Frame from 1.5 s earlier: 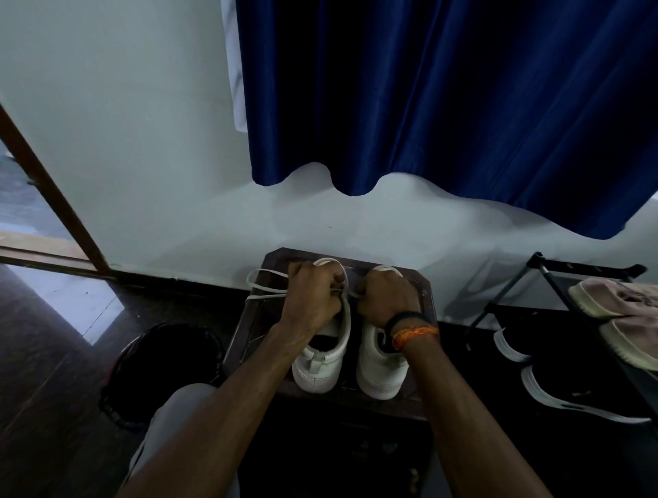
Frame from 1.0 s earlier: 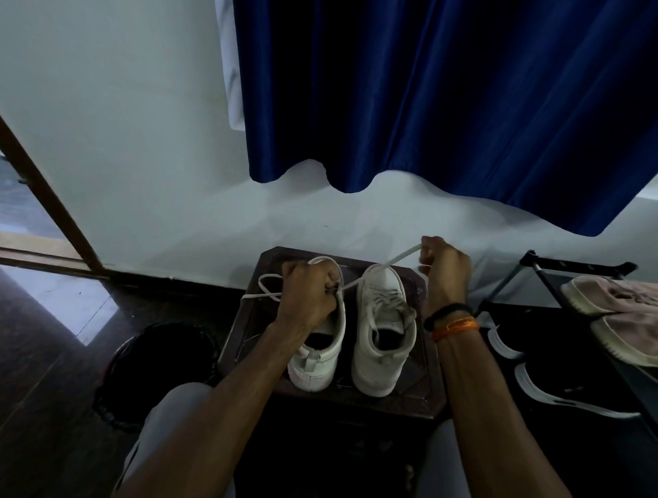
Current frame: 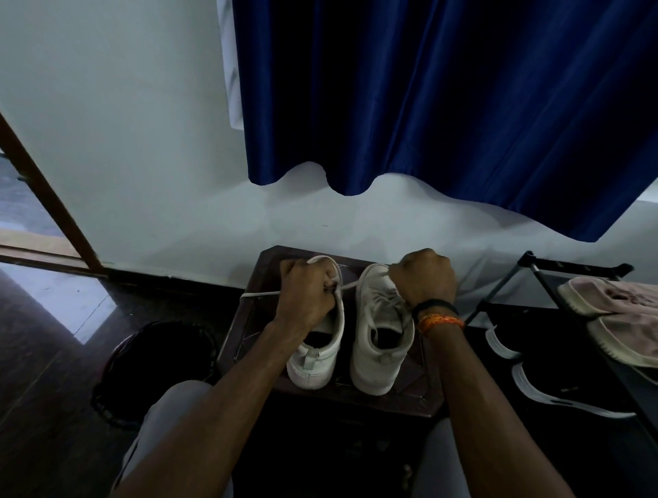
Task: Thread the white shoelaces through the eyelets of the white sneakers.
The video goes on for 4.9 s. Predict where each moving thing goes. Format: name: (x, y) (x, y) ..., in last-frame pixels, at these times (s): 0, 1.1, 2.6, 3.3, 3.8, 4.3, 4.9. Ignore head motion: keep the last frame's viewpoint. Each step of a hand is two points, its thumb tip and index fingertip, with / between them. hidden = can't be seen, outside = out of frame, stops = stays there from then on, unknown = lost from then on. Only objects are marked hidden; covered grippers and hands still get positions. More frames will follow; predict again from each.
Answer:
white shoelace: (349, 285) (329, 286) (333, 288) (325, 277) (312, 287) (310, 287) (306, 289)
left hand: (328, 292)/(334, 283) (321, 300)/(300, 276) (307, 298)/(303, 295) (312, 292)/(304, 297) (299, 292)/(302, 298) stops
right hand: (399, 270)/(399, 279) (344, 290)/(341, 284) (366, 280)/(373, 281) (359, 268)/(340, 254) (325, 284)/(322, 283) (320, 289)/(322, 284) (311, 289)/(309, 288)

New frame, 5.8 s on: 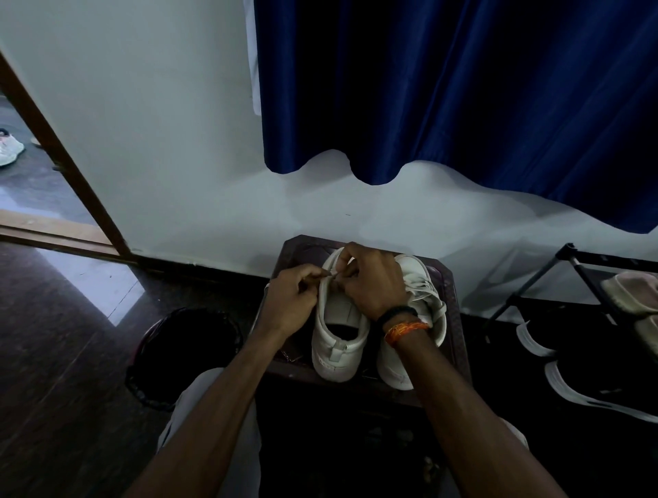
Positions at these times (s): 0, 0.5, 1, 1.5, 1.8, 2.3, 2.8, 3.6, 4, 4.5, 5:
white shoelace: (330, 274) (328, 277) (322, 277) (333, 277) (305, 283) (331, 278) (323, 281) (334, 277) (328, 280) (316, 281) (329, 262)
left hand: (315, 287)/(333, 278) (296, 281)/(305, 280) (276, 250)/(276, 255) (319, 282)/(319, 291) (228, 279)/(217, 301) (321, 285)/(305, 294) (281, 290)/(278, 293) (320, 299)/(328, 282) (303, 297)/(305, 301) (308, 284)/(320, 294) (315, 190)/(331, 192)
right hand: (344, 281)/(339, 272) (346, 282)/(348, 272) (347, 285)/(357, 275) (365, 287)/(370, 287) (372, 286)/(371, 287) (362, 285)/(365, 284) (368, 282)/(367, 281) (366, 281)/(363, 274) (370, 282)/(366, 276) (355, 294)/(328, 277) (370, 267)/(359, 253)

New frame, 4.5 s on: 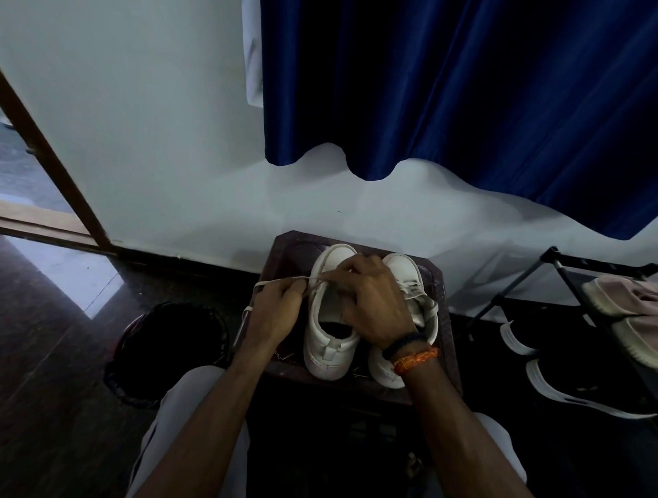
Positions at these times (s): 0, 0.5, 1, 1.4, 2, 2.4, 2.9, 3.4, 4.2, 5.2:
white shoelace: (309, 278) (323, 259) (350, 254) (321, 272) (356, 253) (315, 275) (322, 271) (345, 261) (350, 270) (282, 282)
left hand: (301, 281)/(312, 291) (312, 185)/(327, 188) (347, 250)/(349, 265) (275, 208)/(282, 225) (355, 244)/(358, 253) (294, 217)/(307, 226) (305, 229)/(320, 238) (352, 266)/(366, 238) (342, 264)/(347, 267) (348, 288)/(349, 280)
right hand: (348, 292)/(321, 274) (364, 265)/(353, 250) (415, 218)/(409, 209) (415, 242)/(415, 247) (367, 244)/(373, 253) (386, 246)/(375, 256) (349, 267)/(348, 266) (350, 252)/(347, 261) (348, 272)/(364, 286) (380, 283)/(370, 286)

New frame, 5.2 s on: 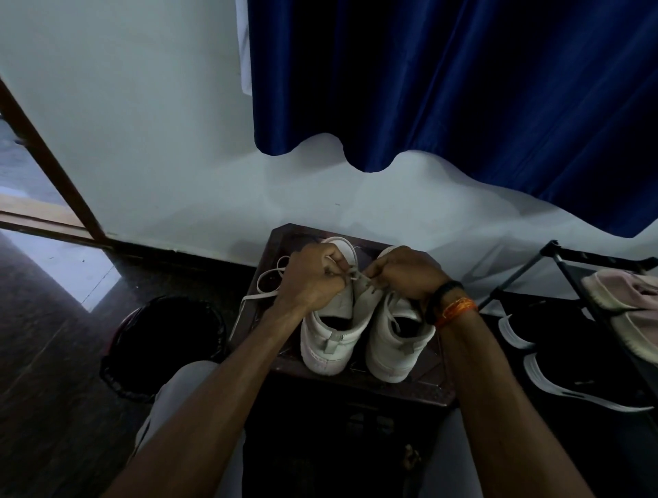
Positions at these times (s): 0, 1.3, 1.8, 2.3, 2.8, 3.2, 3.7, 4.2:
white shoelace: (278, 276) (355, 270) (359, 274) (364, 276) (358, 277) (367, 274) (357, 276) (361, 275)
left hand: (345, 282)/(347, 275) (338, 285)/(350, 271) (341, 283)/(347, 266) (337, 281)/(346, 259) (331, 281)/(343, 252) (324, 279)/(325, 256) (327, 278)/(323, 266) (326, 278)/(323, 267)
right hand: (378, 278)/(368, 280) (362, 278)/(358, 276) (374, 269)/(374, 277) (405, 248)/(394, 239) (363, 277)/(361, 265) (436, 246)/(439, 267) (364, 283)/(370, 266) (406, 243)/(418, 256)

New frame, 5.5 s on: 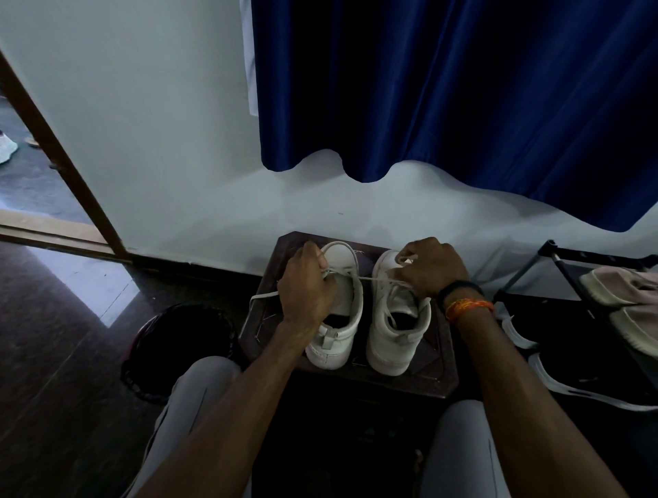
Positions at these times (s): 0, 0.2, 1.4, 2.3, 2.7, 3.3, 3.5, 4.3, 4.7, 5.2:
white shoelace: (359, 277) (356, 275) (358, 274) (376, 271) (369, 265) (379, 270) (374, 273) (353, 270) (344, 263) (334, 265)
left hand: (324, 280)/(324, 267) (325, 279)/(324, 267) (328, 280)/(327, 266) (346, 247)/(345, 207) (356, 242)/(361, 246) (347, 245)/(345, 249) (338, 245)/(334, 252) (335, 231)/(332, 232) (339, 239)/(331, 234) (335, 245)/(326, 247)
right hand: (389, 273)/(396, 265) (372, 275)/(387, 281) (398, 246)/(414, 257) (389, 218)/(380, 193) (380, 228)/(370, 207) (420, 190)/(411, 208) (427, 194)/(422, 209) (356, 234)/(353, 229) (341, 242)/(335, 234) (338, 257)/(334, 252)

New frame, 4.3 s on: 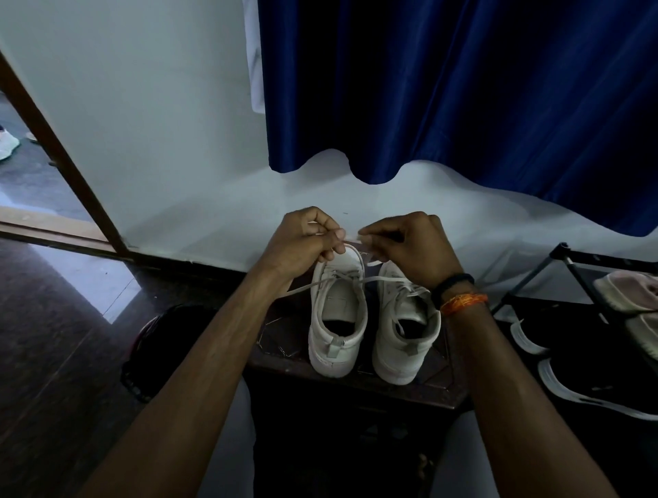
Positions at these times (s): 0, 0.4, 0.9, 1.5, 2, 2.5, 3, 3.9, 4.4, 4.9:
white shoelace: (360, 275) (350, 268) (339, 270) (336, 275) (324, 277) (320, 278) (324, 279) (321, 278) (302, 287) (329, 276)
left hand: (341, 235)/(337, 235) (345, 243)/(337, 238) (341, 249)/(331, 251) (325, 281)/(326, 277) (321, 290)/(324, 280) (321, 290)/(325, 280) (326, 283)/(327, 281) (289, 276)/(298, 270) (287, 262)/(291, 262) (322, 281)/(325, 288)
right hand: (364, 237)/(360, 232) (348, 247)/(341, 237) (344, 262)/(340, 256) (350, 277)/(347, 278) (335, 279)/(330, 276) (335, 280)/(333, 277) (336, 282)/(337, 281) (343, 286)/(336, 274) (348, 286)/(352, 280) (355, 283)/(353, 282)

